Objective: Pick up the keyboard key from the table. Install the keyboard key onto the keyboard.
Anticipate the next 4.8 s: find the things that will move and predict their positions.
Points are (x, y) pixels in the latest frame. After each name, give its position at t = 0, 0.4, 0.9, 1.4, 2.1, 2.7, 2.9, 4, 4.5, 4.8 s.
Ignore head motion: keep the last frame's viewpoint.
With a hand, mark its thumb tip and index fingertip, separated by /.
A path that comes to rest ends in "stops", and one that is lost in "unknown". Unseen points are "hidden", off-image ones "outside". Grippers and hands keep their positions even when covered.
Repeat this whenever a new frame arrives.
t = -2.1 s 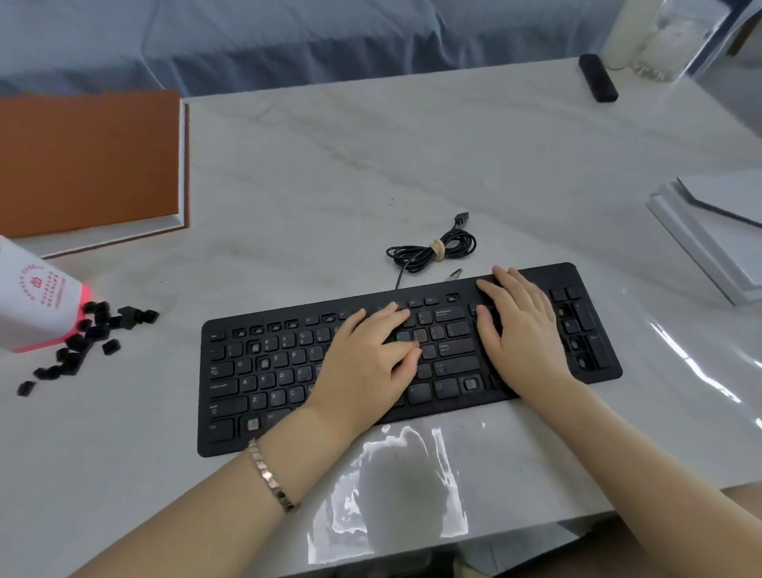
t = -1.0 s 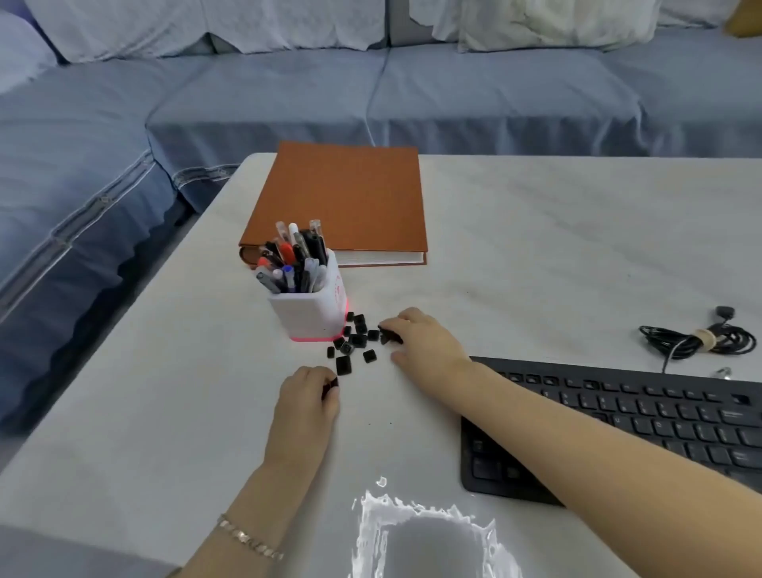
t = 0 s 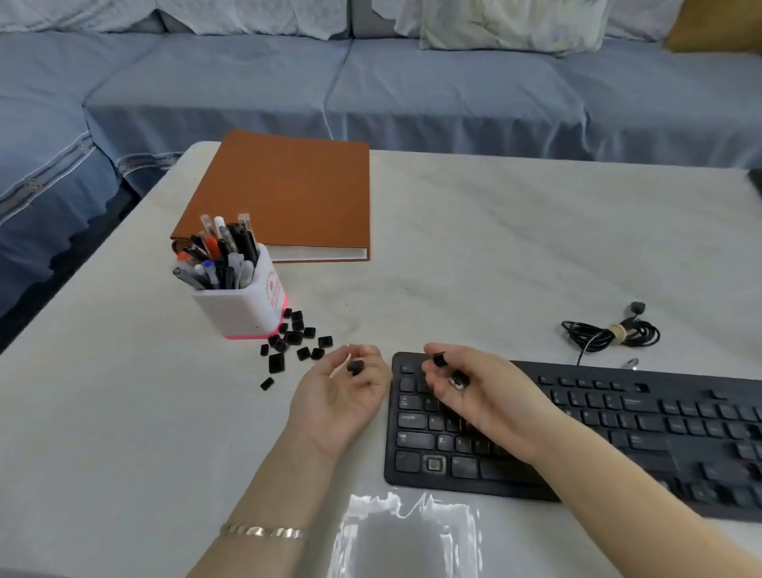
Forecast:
black square keycap: (439, 359) (539, 386) (569, 414) (699, 463) (747, 482) (753, 481) (757, 490) (723, 495) stops
black square keycap: (458, 380) (590, 398) (634, 428) (760, 489) hidden hidden hidden hidden hidden hidden
small black function keycap: (355, 367) (440, 400) hidden hidden hidden hidden hidden hidden hidden hidden
left hand: (360, 351)/(357, 351) (457, 366)/(475, 375) (556, 409)/(571, 434) (543, 445)/(577, 448) (522, 457)/(550, 456) (510, 457)/(537, 454) (510, 456)/(535, 454) (521, 451)/(547, 449) stops
right hand: (438, 356)/(421, 352) (522, 398)/(532, 363) (554, 429)/(562, 398) (673, 471)/(671, 444) (734, 475)/(737, 471) (747, 490)/(747, 468) (739, 498)/(756, 483) (725, 495)/(710, 473) (728, 497)/(709, 475) (719, 497)/(709, 473)

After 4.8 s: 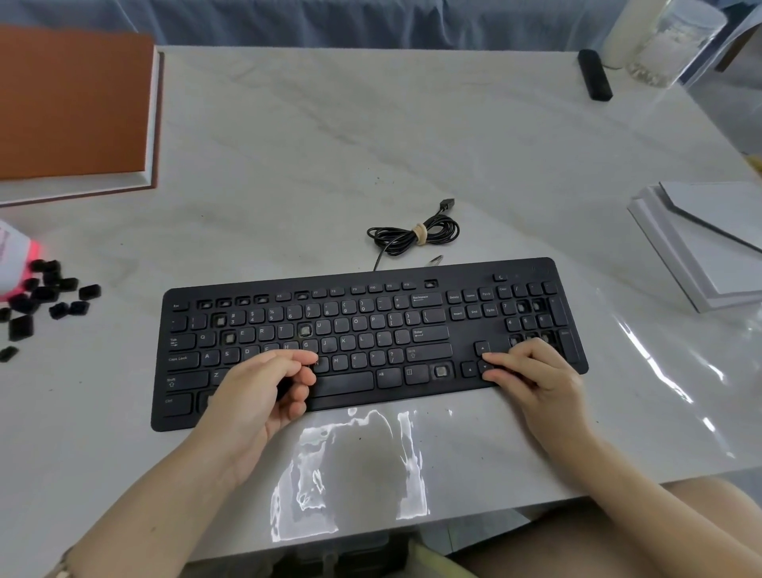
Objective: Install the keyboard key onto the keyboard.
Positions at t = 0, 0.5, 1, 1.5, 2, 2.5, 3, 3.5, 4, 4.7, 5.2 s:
black square keycap: hidden hidden hidden hidden hidden hidden hidden hidden hidden (427, 339) (504, 346)
left hand: (295, 371)/(318, 361) (297, 370)/(318, 361) (299, 368)/(321, 358) (297, 368)/(321, 358) (298, 367)/(319, 358) (345, 332)/(339, 312) (377, 343)/(340, 294) (374, 340)/(343, 293) (365, 334)/(343, 295) stops
right hand: (486, 368)/(481, 349) (484, 367)/(481, 345) (484, 373)/(484, 363) (487, 380)/(488, 364) (492, 365)/(494, 372) (489, 382)/(489, 362) (489, 379)/(497, 377) (494, 378)/(474, 363) (427, 338)/(439, 291) (410, 356)/(426, 323) (493, 356)/(497, 333)

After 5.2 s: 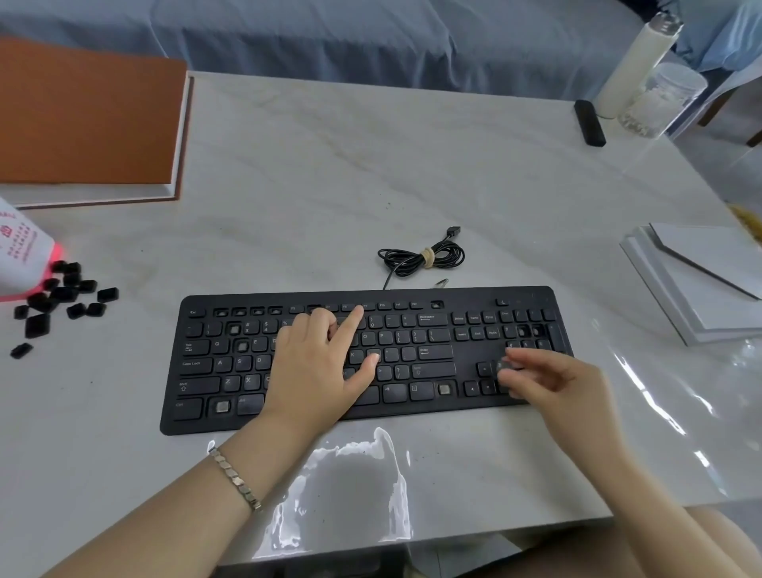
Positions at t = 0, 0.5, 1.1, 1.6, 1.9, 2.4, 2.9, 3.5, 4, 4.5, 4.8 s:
black square keycap: (510, 365) (559, 355) (549, 363) stops
small black function keycap: hidden hidden hidden hidden (333, 354) (354, 365) (426, 331) (431, 340) (409, 352) (335, 336) (296, 298)
small black function keycap: hidden hidden hidden hidden (331, 343) (364, 344) (359, 355) (360, 366) hidden hidden hidden
left hand: (373, 351)/(354, 315) (372, 349)/(353, 315) (372, 348)/(353, 314) (356, 328)/(356, 309) (332, 318)/(356, 310) (302, 301)/(376, 312) (338, 332)/(377, 320) (350, 354)/(379, 327) (336, 364)/(343, 342) (235, 347)/(240, 343) (218, 343)/(211, 328)
right hand: (496, 376)/(502, 354) (553, 364)/(548, 347) (543, 368)/(536, 354) (552, 369)/(539, 357) (467, 346)/(453, 339) (343, 374)/(338, 352) (436, 338)/(415, 315) (443, 372)/(424, 324) (409, 356)/(386, 342) (327, 347)/(324, 332) (289, 299)/(282, 290)

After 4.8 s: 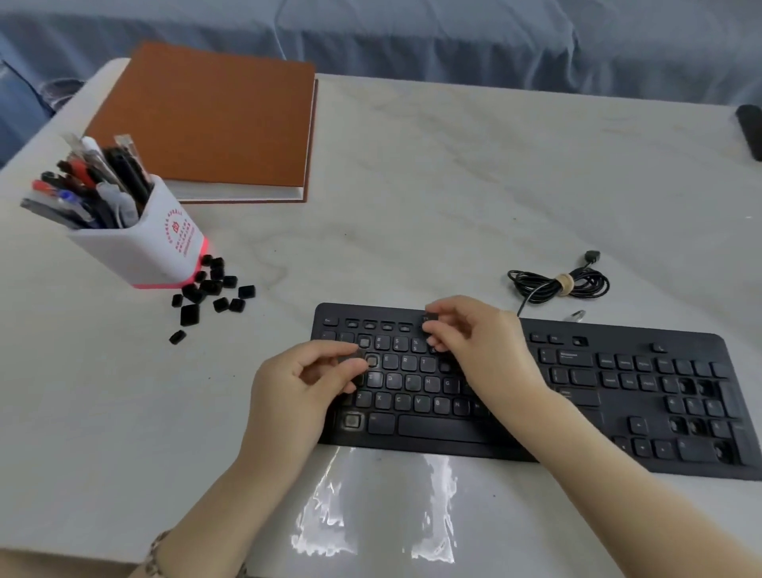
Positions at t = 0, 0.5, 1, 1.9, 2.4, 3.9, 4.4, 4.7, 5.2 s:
small black function keycap: (430, 318) (405, 325) (404, 325) (404, 327) (443, 330) stops
left hand: (361, 360)/(362, 347) (379, 373)/(372, 351) (338, 345)/(337, 342) (320, 331)/(328, 316) (378, 326)/(382, 319) (388, 322)/(392, 321) (383, 340)/(385, 327) (394, 343)/(378, 331) (371, 333)/(368, 353)
right hand: (425, 320)/(418, 309) (403, 323)/(401, 312) (405, 321)/(402, 325) (418, 337)/(407, 322) (482, 328)/(474, 309) (481, 328)/(474, 310) (483, 329)/(475, 310) stops

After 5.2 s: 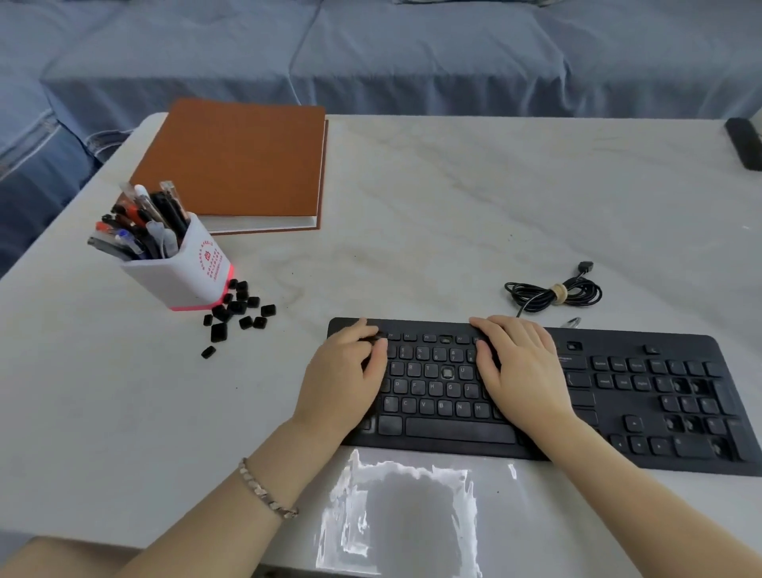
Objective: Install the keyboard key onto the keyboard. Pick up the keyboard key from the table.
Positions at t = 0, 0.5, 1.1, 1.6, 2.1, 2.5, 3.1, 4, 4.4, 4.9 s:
black square keycap: hidden hidden hidden hidden (345, 349) (368, 356) (413, 387) (694, 414) (694, 418) (689, 418)
black square keycap: hidden hidden hidden hidden (351, 362) (381, 373) (445, 387) (520, 404) stops
black square keycap: hidden hidden hidden hidden (359, 372) (388, 385) (445, 403) (512, 424) (503, 433) (500, 438)
black square keycap: (268, 310) (284, 319) (310, 343) stops
left hand: (377, 342)/(375, 361) (282, 330)/(277, 313) (302, 362)/(296, 341) (279, 338)/(290, 332) (364, 322)/(391, 315) (353, 324)/(414, 317) (381, 335)/(461, 361) (525, 404)/(543, 389) (529, 388)/(543, 394) (522, 391)/(528, 397)
right hand: (482, 339)/(476, 322) (478, 337)/(473, 319) (478, 337)/(473, 318) (478, 336)/(473, 318) (479, 336)/(474, 319) (477, 338)/(473, 322) (397, 393)/(383, 379) (665, 421)/(675, 399) (673, 427)/(688, 411) (677, 425)/(679, 414)

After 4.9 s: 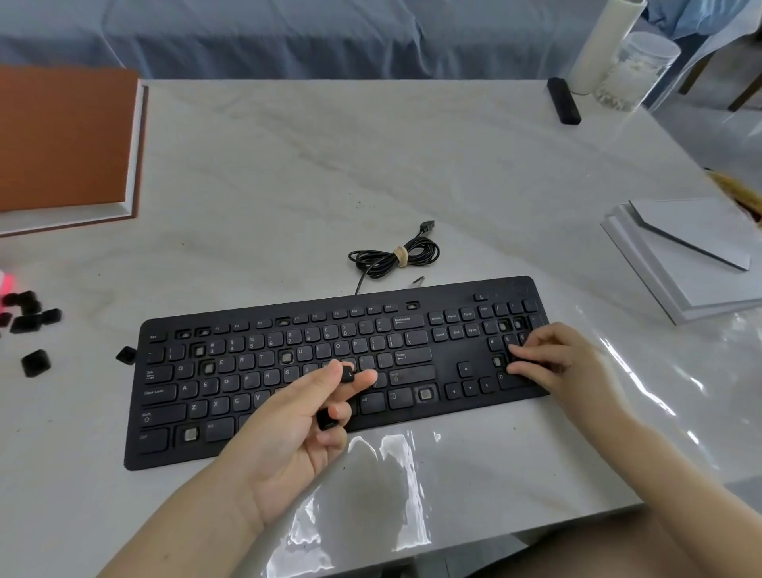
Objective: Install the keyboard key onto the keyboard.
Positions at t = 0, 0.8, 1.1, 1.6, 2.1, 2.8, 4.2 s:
black square keycap: (345, 373) (348, 378) (352, 377) (350, 381) (355, 383) hidden (499, 359)
black square keycap: (325, 418) (327, 422) (329, 422) (325, 424) hidden hidden (367, 393)
left hand: (346, 364)/(354, 369) (347, 360)/(366, 372) (345, 358)/(370, 371) (349, 362)/(373, 378) (360, 387)/(377, 389) (382, 377)/(384, 368) (396, 414)/(395, 372)
right hand: (506, 364)/(506, 354) (517, 368)/(511, 353) (517, 366)/(507, 354) (525, 366)/(513, 355) (521, 365)/(508, 354) (457, 373)/(452, 347) (497, 366)/(487, 348)

